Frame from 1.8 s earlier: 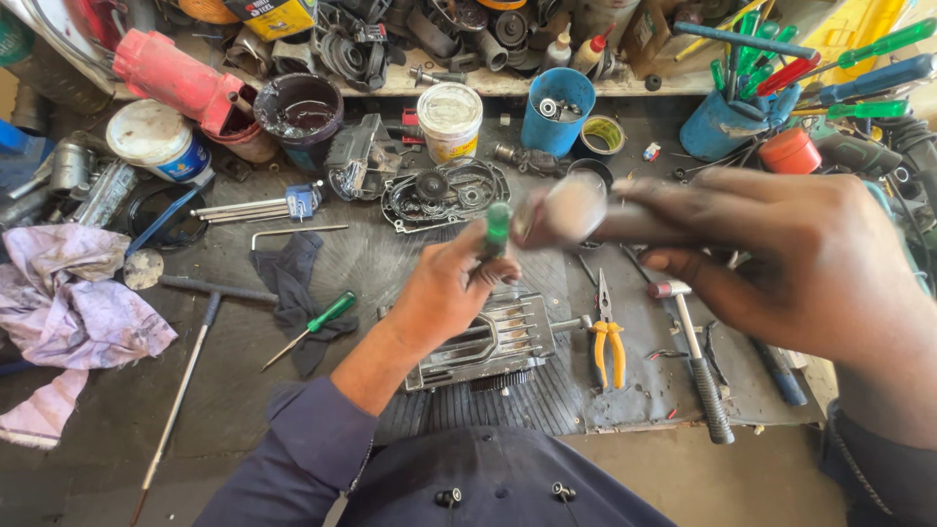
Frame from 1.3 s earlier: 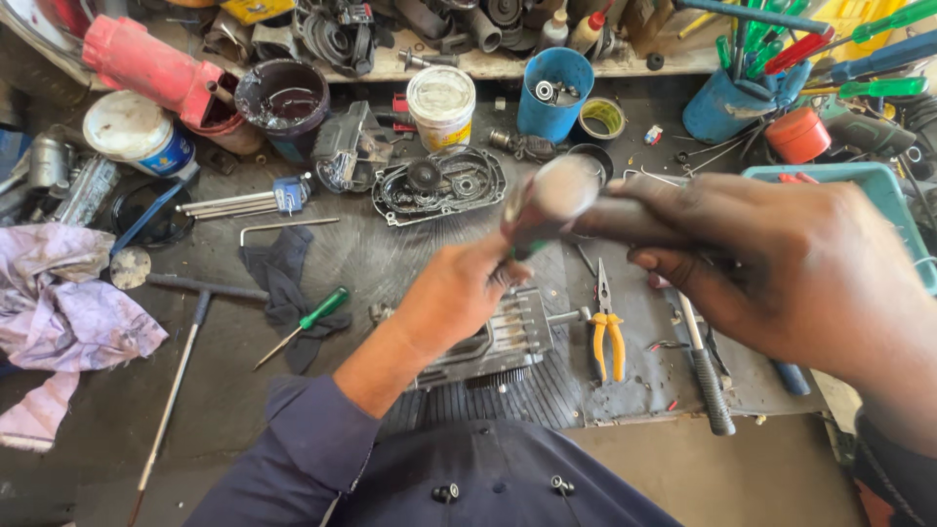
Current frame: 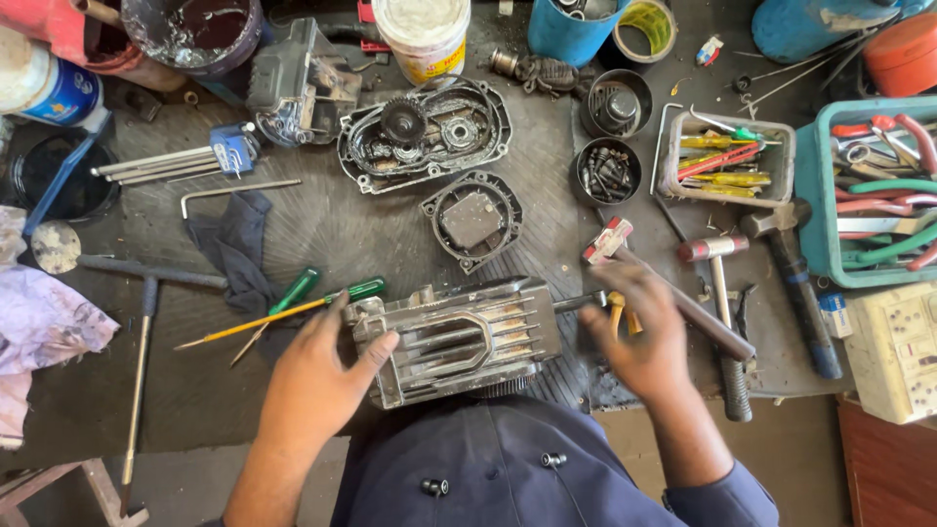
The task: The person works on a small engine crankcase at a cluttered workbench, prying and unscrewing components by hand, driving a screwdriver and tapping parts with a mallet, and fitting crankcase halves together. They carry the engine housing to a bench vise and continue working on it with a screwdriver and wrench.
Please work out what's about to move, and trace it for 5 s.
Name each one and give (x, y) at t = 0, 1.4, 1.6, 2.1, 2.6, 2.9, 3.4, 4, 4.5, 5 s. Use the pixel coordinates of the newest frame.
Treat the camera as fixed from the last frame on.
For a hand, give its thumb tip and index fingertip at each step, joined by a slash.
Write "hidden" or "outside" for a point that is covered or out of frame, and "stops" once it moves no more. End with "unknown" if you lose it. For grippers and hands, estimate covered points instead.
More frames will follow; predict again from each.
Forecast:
metal engine crankcase with connecting rod: (461, 343) (439, 393) (427, 387) (433, 375) (428, 387) (430, 388) (431, 385) stops
left hand: (390, 338)/(343, 293) (385, 448)/(346, 344) (379, 443)/(330, 329) (376, 447)/(335, 347) (365, 439)/(324, 348) (364, 437)/(328, 348) (370, 430)/(333, 340) (382, 427)/(341, 335) stops
right hand: (586, 314)/(599, 269) (518, 432)/(520, 346) (513, 438)/(513, 346) (553, 397)/(571, 387) (570, 426)/(585, 415) (566, 414)/(571, 384) (561, 404)/(575, 363) (588, 403)/(608, 377) (563, 394)/(563, 352) (579, 395)/(585, 359)

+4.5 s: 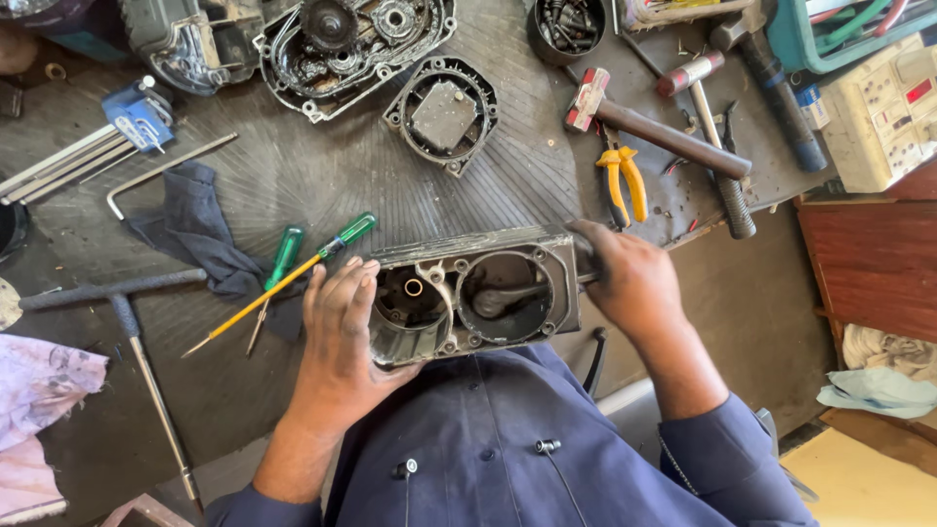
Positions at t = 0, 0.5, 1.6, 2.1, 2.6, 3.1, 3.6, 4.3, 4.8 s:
metal engine crankcase with connecting rod: (466, 297) (471, 296) (476, 303) (476, 305) (475, 304) (482, 312) (469, 289) stops
left hand: (427, 352)/(367, 277) (431, 351)/(364, 273) (436, 361)/(377, 277) (439, 361)/(380, 279) (442, 359)/(380, 275) (440, 367)/(373, 301) (443, 352)/(360, 306) (417, 360)/(359, 310) (263, 372)/(253, 340)
right hand: (589, 264)/(579, 224) (603, 260)/(601, 224) (608, 269)/(612, 244) (596, 265)/(593, 237) (589, 270)/(578, 224) (591, 272)/(555, 229) (573, 241)/(532, 186) (598, 286)/(568, 214) (617, 250)/(596, 195)

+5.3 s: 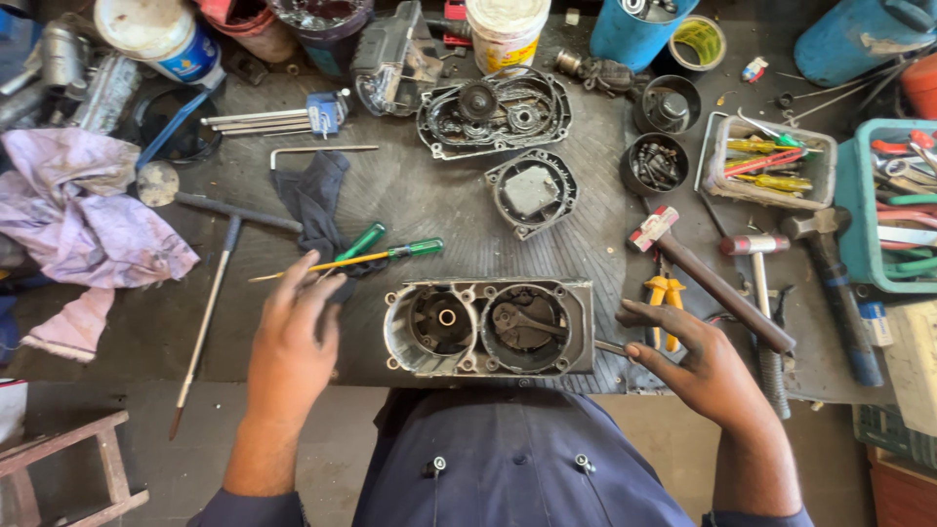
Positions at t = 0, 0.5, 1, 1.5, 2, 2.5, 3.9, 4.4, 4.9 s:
left hand: (334, 309)/(335, 278) (300, 283)/(297, 249) (275, 147)/(268, 99) (326, 138)/(324, 101) (427, 349)/(431, 314) (533, 365)/(529, 272) unknown
right hand: (629, 353)/(626, 303) (621, 358)/(625, 317) (616, 368)/(634, 333) (608, 403)/(631, 374) (614, 393)/(631, 363) (803, 274)/(834, 248) outside outside outside

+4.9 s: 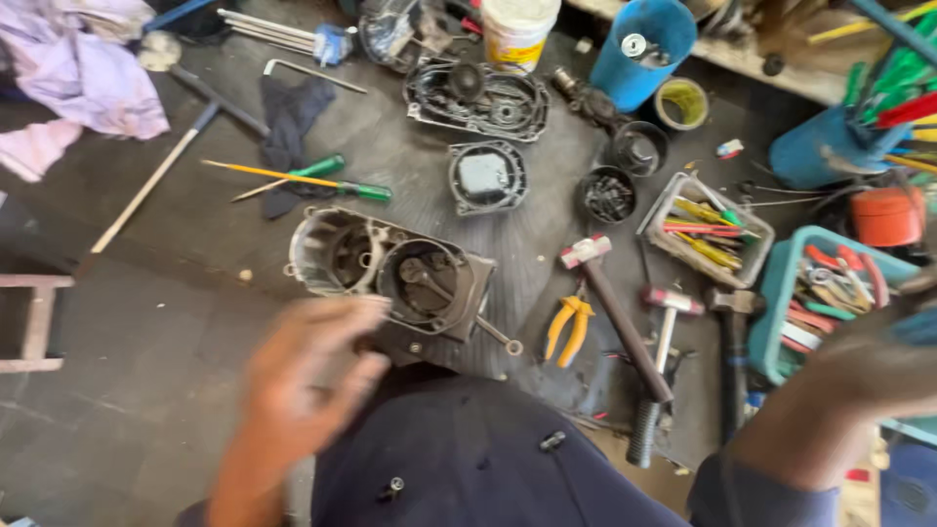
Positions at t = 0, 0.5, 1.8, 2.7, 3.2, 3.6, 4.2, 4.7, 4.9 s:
metal engine crankcase with connecting rod: (392, 272) (392, 272) (425, 278) (403, 268) (401, 268) (404, 269) (399, 262) stops
blue-handled screwdriver: (911, 325) (468, 304) (414, 269) (369, 294) (378, 283) (382, 268) (361, 299) (368, 304) (368, 292)
left hand: (382, 357)/(371, 306) (427, 356)/(467, 309) (325, 265)/(356, 276) (349, 294)/(379, 251) (321, 312)/(358, 293) (336, 291)/(367, 270) (362, 290)/(376, 244) (381, 287)/(374, 257) (389, 271)/(370, 253)
right hand: (906, 241)/outside (539, 399)/(538, 365) (428, 349)/(480, 316) (444, 347)/(489, 326) (450, 349)/(490, 320) (453, 348)/(492, 310) (458, 343)/(488, 298) (463, 349)/(493, 311) (461, 345)/(495, 312)

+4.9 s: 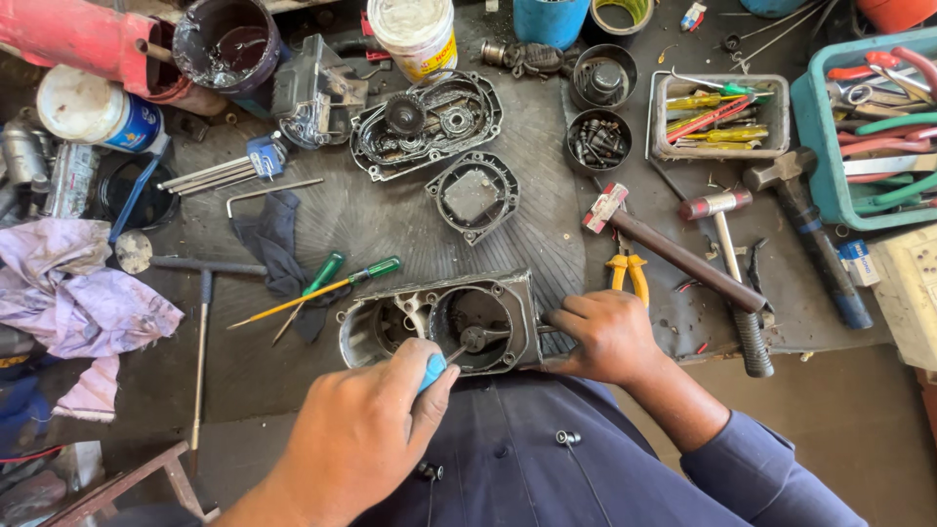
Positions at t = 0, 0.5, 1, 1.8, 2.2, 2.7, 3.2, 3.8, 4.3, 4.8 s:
metal engine crankcase with connecting rod: (439, 326) (439, 336) (472, 343) (398, 473) outside outside (218, 427) (198, 422) (180, 421) (179, 420)
blue-handled screwdriver: (435, 367) (431, 410) (322, 281) (322, 281) (322, 281) (322, 281) (322, 281) (322, 281) hidden hidden
left hand: (452, 378)/(427, 371) (395, 458)/(400, 415) (463, 378)/(413, 292) outside outside outside (68, 481)/(139, 415) outside/(90, 515) outside outside
right hand: (543, 369)/(557, 323) (522, 377)/(547, 304) (528, 386)/(501, 289) (574, 429)/(470, 323) outside outside/(157, 504) (198, 489)/(253, 427) (171, 470)/(159, 505) (147, 490)/outside outside

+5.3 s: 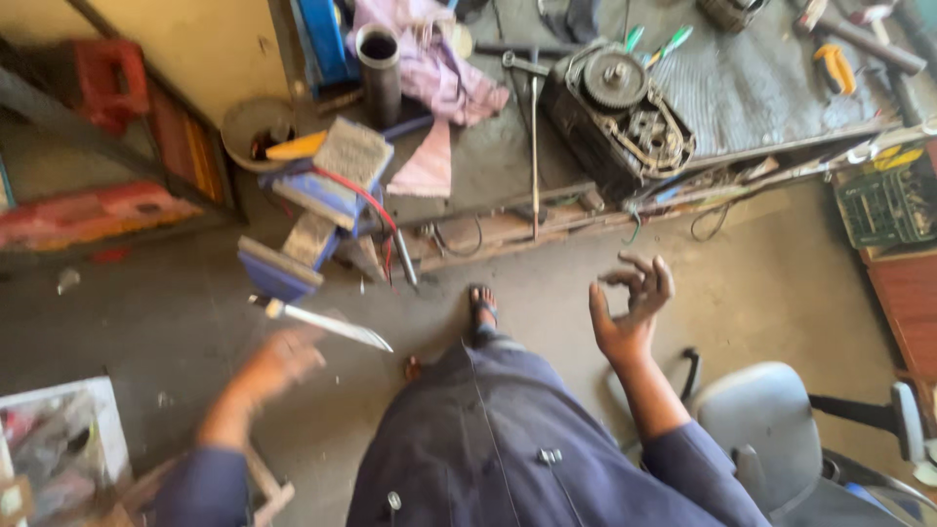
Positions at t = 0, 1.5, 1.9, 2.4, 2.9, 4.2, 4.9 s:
metal crank handle of blue bench vise: (325, 322) (266, 323) (321, 344) (204, 297) (314, 353) (228, 311) (228, 311)
left hand: (319, 332)/(322, 310) (292, 343)/(299, 300) (311, 365)/(323, 322) (273, 328)/(274, 291) (291, 375)/(313, 325) (372, 365)/(373, 324) (469, 344)/(475, 309)
right hand: (588, 273)/(661, 233) (559, 264)/(604, 222) (568, 264)/(609, 223) (574, 261)/(620, 220) (573, 263)/(611, 221) (577, 278)/(606, 237) (599, 162)/(745, 103)

